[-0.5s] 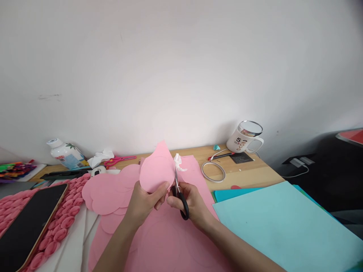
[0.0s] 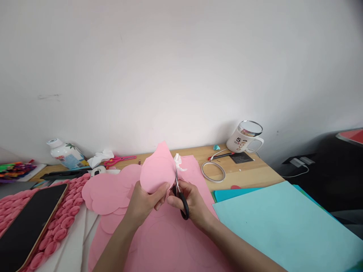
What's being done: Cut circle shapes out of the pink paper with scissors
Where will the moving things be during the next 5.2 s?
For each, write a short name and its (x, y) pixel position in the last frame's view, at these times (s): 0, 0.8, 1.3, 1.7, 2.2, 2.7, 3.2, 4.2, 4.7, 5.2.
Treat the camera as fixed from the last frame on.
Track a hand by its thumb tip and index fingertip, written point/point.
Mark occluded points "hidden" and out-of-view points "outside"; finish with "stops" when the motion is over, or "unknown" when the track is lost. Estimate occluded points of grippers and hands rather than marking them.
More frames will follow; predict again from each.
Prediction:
left hand: (168, 185)/(159, 202) (168, 185)/(162, 200) (167, 184)/(159, 200) (166, 184)/(158, 201) (164, 182)/(155, 201) (168, 184)/(159, 199) (167, 185)/(157, 200) (165, 180)/(159, 200) (167, 184)/(161, 194) (167, 184)/(158, 198)

